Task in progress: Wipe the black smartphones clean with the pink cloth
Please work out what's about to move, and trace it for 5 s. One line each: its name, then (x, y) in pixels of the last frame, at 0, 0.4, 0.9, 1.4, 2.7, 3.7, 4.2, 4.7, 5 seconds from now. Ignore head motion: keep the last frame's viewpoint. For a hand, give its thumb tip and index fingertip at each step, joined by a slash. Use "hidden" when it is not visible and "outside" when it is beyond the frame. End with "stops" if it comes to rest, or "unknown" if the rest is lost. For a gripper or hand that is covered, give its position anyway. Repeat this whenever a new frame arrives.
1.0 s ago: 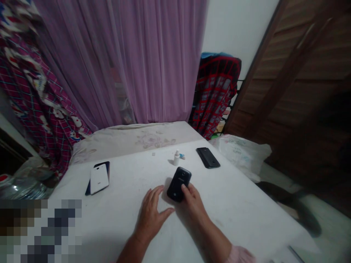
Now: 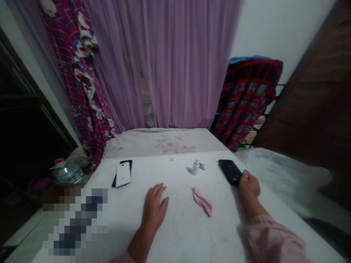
black smartphone: (225, 177) (234, 172) stops
white-backed smartphone with black screen: (123, 174) (123, 173) (117, 177) (184, 202) stops
pink cloth: (202, 202) (202, 202) hidden hidden (198, 190) (185, 190) (182, 189) (178, 200) (186, 200)
left hand: (163, 196)/(164, 187) (132, 180)/(122, 174) (112, 179)/(114, 178) (169, 190)/(172, 190) (180, 214)/(173, 194) (173, 215)/(170, 193) (170, 213)/(170, 196) (168, 212)/(170, 196) (171, 213)/(169, 196)

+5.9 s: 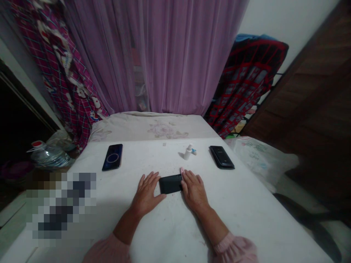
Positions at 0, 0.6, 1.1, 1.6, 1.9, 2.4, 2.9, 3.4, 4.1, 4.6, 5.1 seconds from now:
pink cloth: (183, 173) (188, 172) (185, 178) (185, 174) (176, 174) (165, 177) (167, 189) (186, 188) (185, 173) (190, 180) (185, 172)
right hand: (184, 181)/(181, 170) (192, 172)/(189, 173) (187, 176)/(185, 174) (188, 178)/(184, 172) (178, 179)/(175, 173) (165, 186)/(162, 176) (169, 196)/(164, 188) (189, 196)/(181, 188) (190, 176)/(183, 171) (196, 186)/(188, 178) (186, 175)/(182, 171)

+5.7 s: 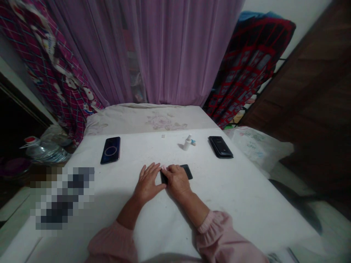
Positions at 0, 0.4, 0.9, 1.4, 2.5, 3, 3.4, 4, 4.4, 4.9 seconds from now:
white-backed smartphone with black screen: (177, 174) (176, 173) (176, 174) (172, 169) (172, 172) (175, 171) (173, 169) (176, 167) (169, 170) (167, 172)
pink cloth: (163, 169) (169, 178) (192, 170) (185, 159) hidden hidden (190, 163) (183, 163) (178, 164) (169, 165)
left hand: (163, 184)/(162, 168) (164, 184)/(162, 169) (163, 184)/(162, 168) (158, 178)/(159, 162) (161, 175)/(163, 172) (161, 175)/(162, 172) (160, 172)/(159, 170) (166, 170)/(167, 163) (165, 173)/(167, 169) (162, 177)/(166, 173)
right hand: (164, 176)/(161, 170) (174, 183)/(167, 179) (196, 175)/(191, 168) (187, 160)/(183, 157) (180, 170)/(175, 166) (191, 169)/(186, 165) (190, 164)/(186, 159) (177, 164)/(170, 160) (171, 166)/(164, 163) (175, 169)/(168, 163)

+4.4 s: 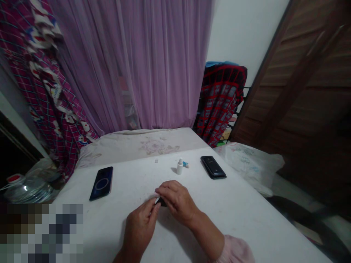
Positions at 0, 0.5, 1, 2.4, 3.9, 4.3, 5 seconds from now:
white-backed smartphone with black screen: (162, 201) (160, 203) (162, 209) (170, 205) (172, 206) (168, 206) (171, 202)
pink cloth: (170, 192) (160, 195) (164, 203) (185, 195) hidden hidden hidden
left hand: (157, 204)/(160, 200) (155, 210)/(159, 205) (155, 214)/(157, 212) (155, 209)/(159, 208) (159, 199)/(161, 189) (164, 198)/(167, 200) (161, 202)/(159, 191)
right hand: (162, 196)/(155, 193) (167, 199)/(159, 193) (169, 204)/(163, 202) (187, 195)/(182, 189) unknown

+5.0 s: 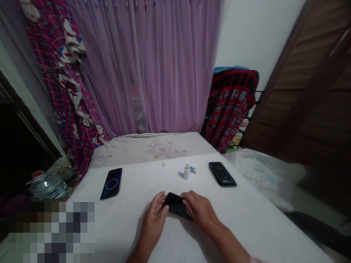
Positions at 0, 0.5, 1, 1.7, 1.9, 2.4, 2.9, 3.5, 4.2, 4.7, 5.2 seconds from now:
white-backed smartphone with black screen: (178, 206) (179, 215) (178, 211) (177, 208) (177, 208) (179, 207) (179, 209) (180, 208) (182, 209) (179, 209) (179, 210)
pink cloth: hidden (187, 203) (190, 216) (192, 198) (185, 194) (166, 202) (188, 198) (168, 201) (168, 206) (192, 210) (186, 194)
left hand: (168, 206)/(166, 194) (169, 216)/(173, 211) (164, 212)/(167, 207) (167, 223)/(162, 203) (167, 222)/(164, 204) (165, 220)/(164, 202) (166, 222)/(165, 203) (165, 220)/(165, 204) (166, 222)/(165, 204) (167, 227)/(165, 204) (169, 227)/(167, 204)
right hand: (182, 200)/(179, 200) (187, 206)/(185, 207) (191, 210)/(188, 200) (193, 197)/(189, 192) (187, 199)/(183, 192) (168, 219)/(165, 202) (190, 207)/(185, 196) (170, 213)/(166, 200) (171, 219)/(168, 204) (195, 226)/(188, 210) (188, 202)/(184, 192)

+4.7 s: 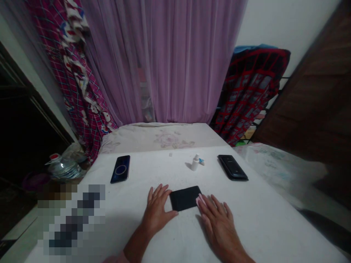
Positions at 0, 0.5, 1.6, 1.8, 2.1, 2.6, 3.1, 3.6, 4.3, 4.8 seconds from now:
pink cloth: (200, 199) (194, 184) (199, 192) (189, 189) (195, 187) (174, 192) (187, 202) (195, 184) (195, 187) (183, 188)
right hand: (202, 215)/(196, 199) (195, 192)/(191, 182) (201, 203)/(197, 189) (190, 202)/(188, 189) (196, 201)/(193, 187) (175, 206)/(171, 192) (192, 220)/(186, 204) (197, 193)/(194, 183) (196, 198)/(192, 186) (185, 200)/(182, 188)

